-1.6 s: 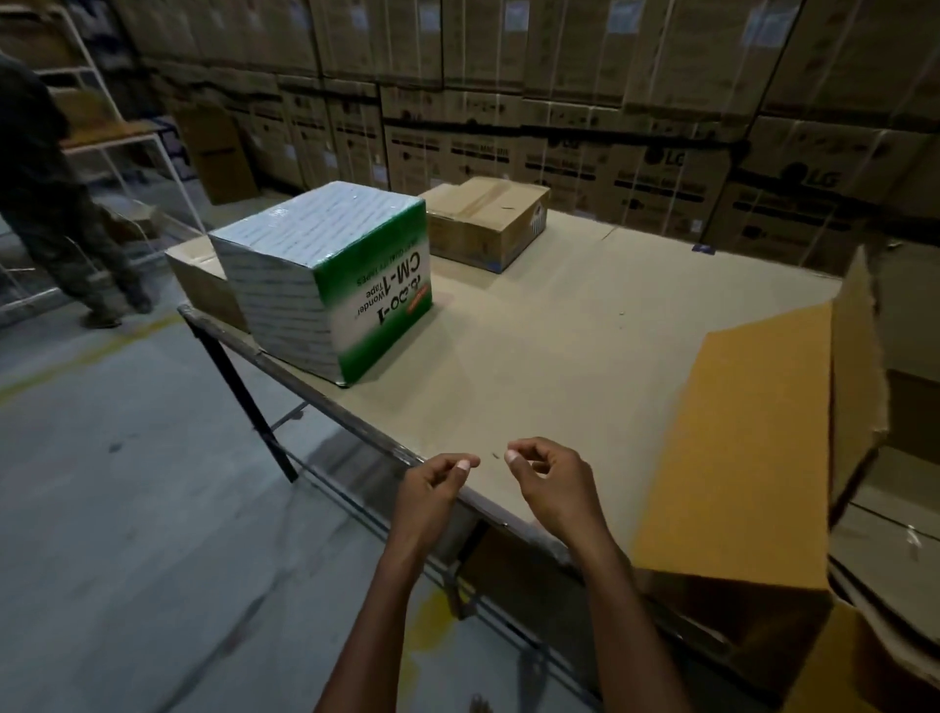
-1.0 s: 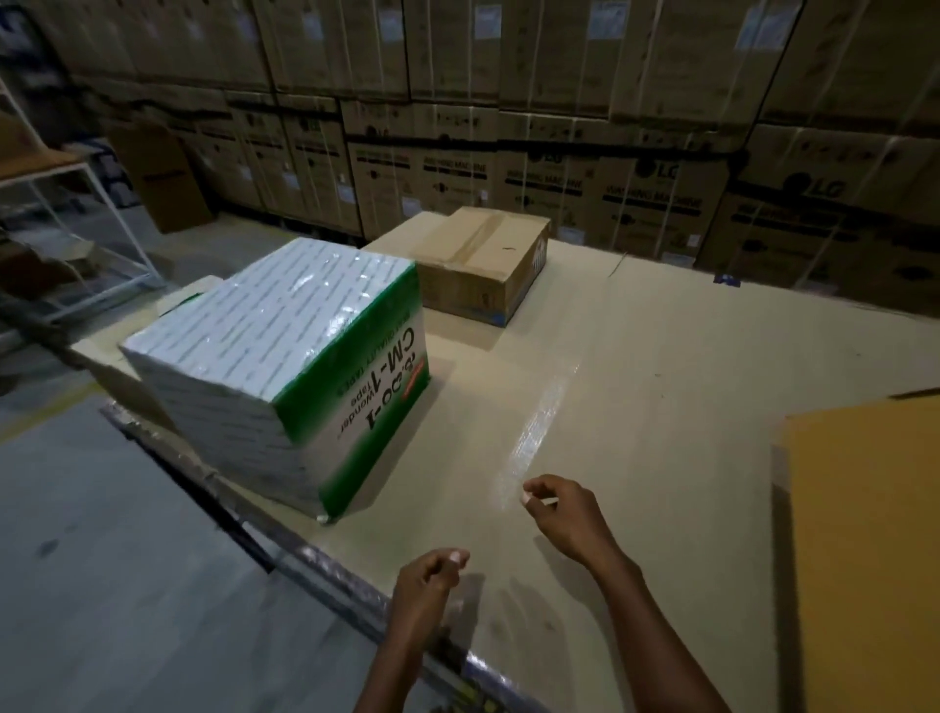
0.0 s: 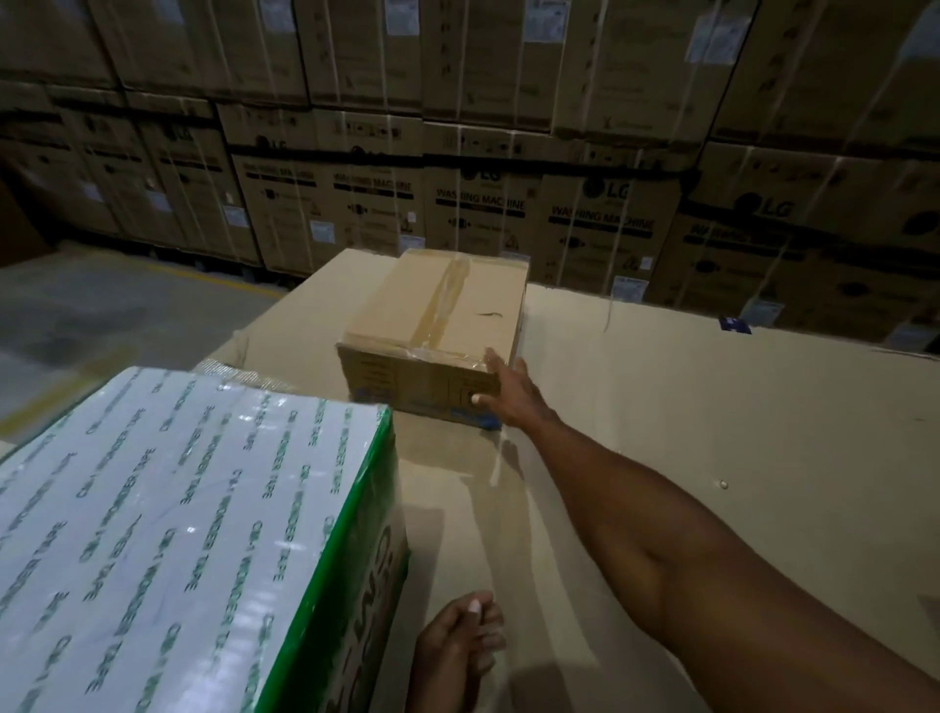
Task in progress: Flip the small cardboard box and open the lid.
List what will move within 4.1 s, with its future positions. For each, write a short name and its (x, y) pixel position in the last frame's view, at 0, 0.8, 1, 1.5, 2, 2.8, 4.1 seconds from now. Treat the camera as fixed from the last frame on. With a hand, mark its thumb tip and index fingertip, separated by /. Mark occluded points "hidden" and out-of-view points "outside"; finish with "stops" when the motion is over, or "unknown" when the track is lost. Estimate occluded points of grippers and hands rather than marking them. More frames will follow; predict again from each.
small brown cardboard box: (438, 332) (508, 397) (566, 455) (728, 712) outside outside outside
left hand: (483, 614)/(498, 613) (520, 633)/(539, 637) (558, 702)/(579, 708) outside outside outside outside
right hand: (476, 400)/(490, 350) (611, 490)/(603, 438) (692, 587)/(689, 524) outside outside outside outside

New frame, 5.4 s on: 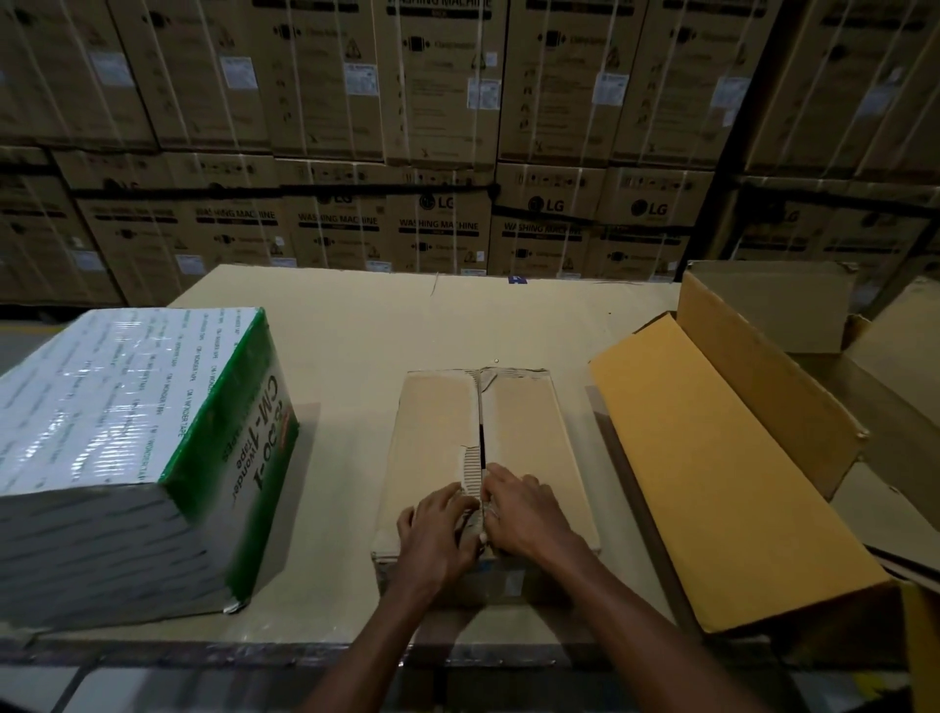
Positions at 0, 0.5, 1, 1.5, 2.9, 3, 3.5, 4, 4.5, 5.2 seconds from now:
small brown cardboard box: (483, 482) (490, 487) (491, 487) (483, 484) (484, 495) (483, 499) (485, 499) (490, 492) (482, 479) (474, 461)
left hand: (476, 527)/(478, 497) (499, 528)/(499, 521) (431, 461)/(445, 450) (354, 509)/(346, 497) (468, 531)/(454, 569) (469, 571)/(457, 599) (474, 595)/(469, 603) (482, 480)/(474, 462) (460, 423)/(448, 377) (453, 386)/(449, 363)
right hand: (487, 516)/(485, 495) (607, 437)/(599, 434) (606, 508)/(617, 497) (590, 497)/(613, 493) (540, 514)/(558, 550) (534, 561)/(548, 591) (522, 596)/(542, 624) (508, 484)/(512, 453) (502, 434)/(512, 384) (489, 387)/(493, 361)

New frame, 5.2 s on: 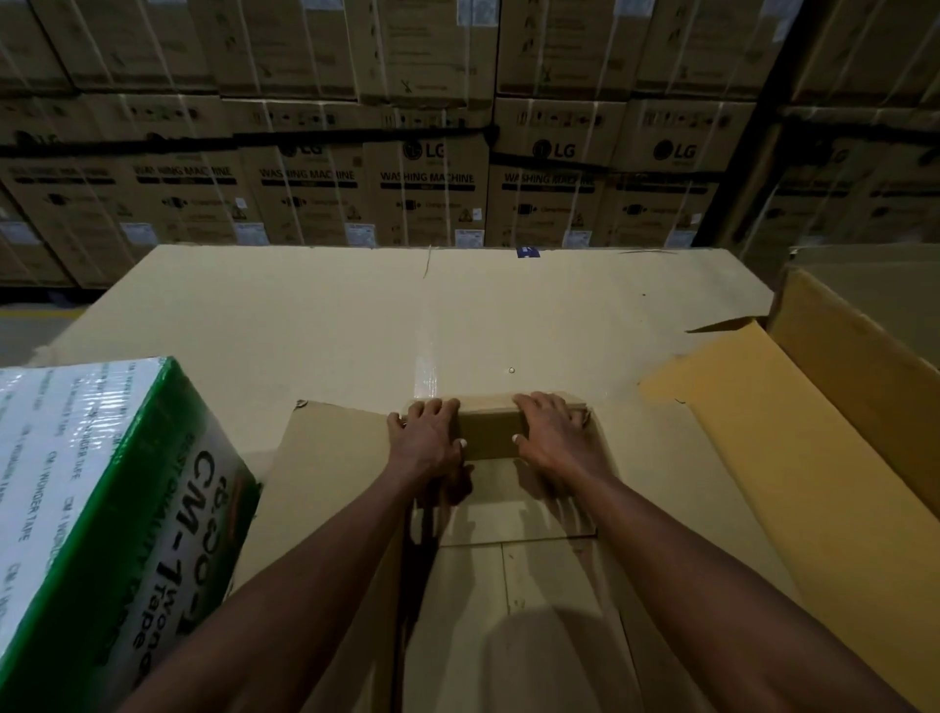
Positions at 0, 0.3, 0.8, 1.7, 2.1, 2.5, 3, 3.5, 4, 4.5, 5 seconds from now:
small brown cardboard box: (499, 551) (498, 555) (518, 598) (528, 652) (539, 706) (537, 683) (539, 672) outside outside hidden hidden
left hand: (465, 441)/(457, 403) (462, 442)/(456, 398) (426, 553)/(411, 507) (296, 670)/(288, 631) (326, 625)/(332, 582) (404, 601)/(404, 570) (407, 584)/(393, 607) (371, 654)/(357, 683) outside unknown
right hand: (515, 438)/(517, 396) (517, 442)/(520, 393) (613, 553)/(606, 494) (769, 663)/(774, 611) (803, 606)/(774, 548) (675, 573)/(653, 537) (674, 548)/(680, 571) (795, 607)/(801, 649) outside unknown

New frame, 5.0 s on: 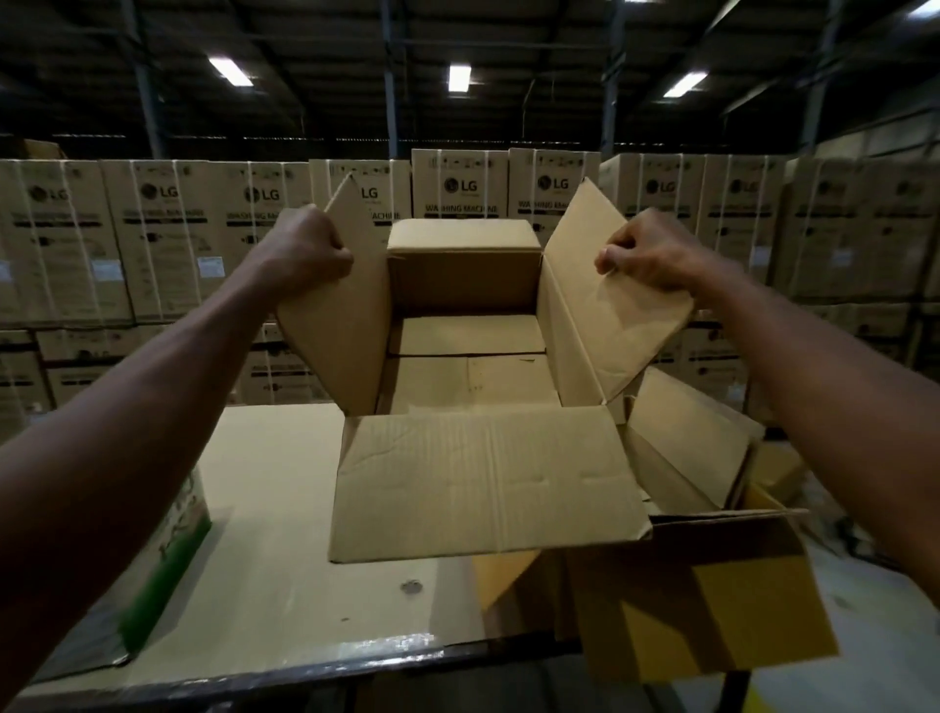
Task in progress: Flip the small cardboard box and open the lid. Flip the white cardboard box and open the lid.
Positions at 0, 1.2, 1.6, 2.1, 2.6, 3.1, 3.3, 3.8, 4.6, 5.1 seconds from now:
small brown cardboard box: (470, 353) (606, 381) (597, 408) (590, 453) (583, 461) (584, 496) (583, 502) (584, 502) (587, 497) (585, 484)
left hand: (351, 253)/(343, 255) (576, 300)/(569, 302) (573, 330)/(572, 329) (571, 371)/(578, 368) (566, 384)/(573, 383) (563, 431)/(565, 436) (557, 438)/(557, 448) (546, 441)/(551, 440) (579, 431)/(577, 447) (563, 448)/(566, 450)
right hand: (601, 251)/(601, 258) (728, 301)/(727, 307) (700, 326)/(700, 330) (681, 364)/(682, 369) (670, 380)/(672, 388) (667, 420)/(671, 429) (667, 428)/(672, 438) (681, 434)/(680, 434) (675, 429)/(677, 433) (635, 433)/(628, 438)

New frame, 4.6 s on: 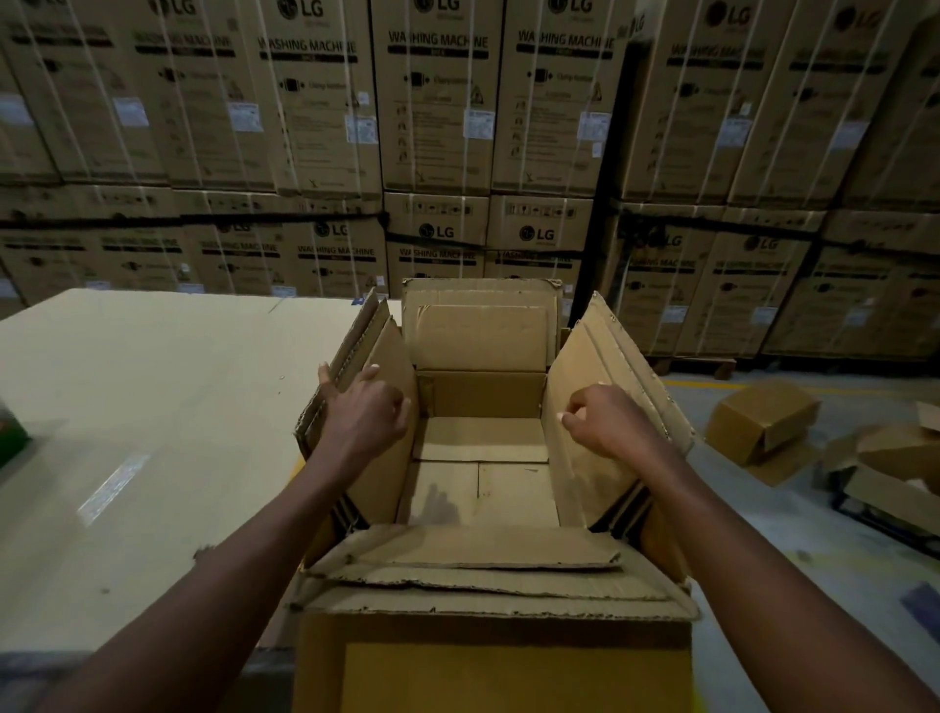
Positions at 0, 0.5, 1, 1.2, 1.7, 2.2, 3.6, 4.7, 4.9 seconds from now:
white and green cardboard box: (9, 438) (9, 438) (9, 438) (9, 438) (9, 438) outside outside outside outside
left hand: (402, 401)/(394, 424) (284, 456)/(303, 456) outside outside outside outside outside outside outside
right hand: (560, 410)/(568, 413) (422, 442)/(422, 443) outside outside outside outside outside outside/(12, 446) (32, 488)/(29, 492)

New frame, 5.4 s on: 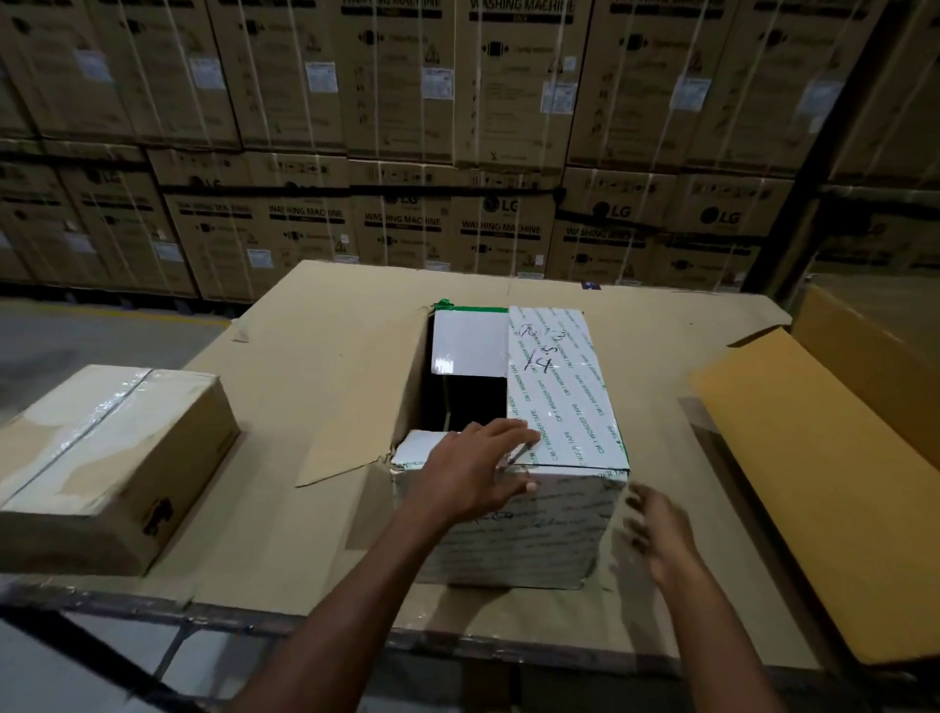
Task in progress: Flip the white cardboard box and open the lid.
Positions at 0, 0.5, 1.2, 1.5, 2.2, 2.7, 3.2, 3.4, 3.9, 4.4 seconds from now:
white and green cardboard box: (502, 441) (503, 441) (498, 446) (498, 448) (502, 448) (504, 447) (506, 452) (506, 456) (511, 456) (522, 453)
left hand: (538, 481)/(539, 431) (454, 396)/(457, 395) (403, 412)/(415, 400) (398, 413)/(411, 404) (398, 411)/(393, 412) (490, 410)/(484, 421) (488, 369)/(468, 370) (465, 298)/(449, 334) (477, 506)/(472, 464) (501, 465)/(478, 485)
right hand: (634, 486)/(625, 490) (523, 398)/(517, 397) (498, 428)/(495, 423) (560, 371)/(548, 352) (640, 448)/(633, 475) (642, 427)/(633, 416) (619, 385)/(622, 367) (650, 341)/(618, 349) (554, 471)/(544, 443) (542, 500)/(536, 475)

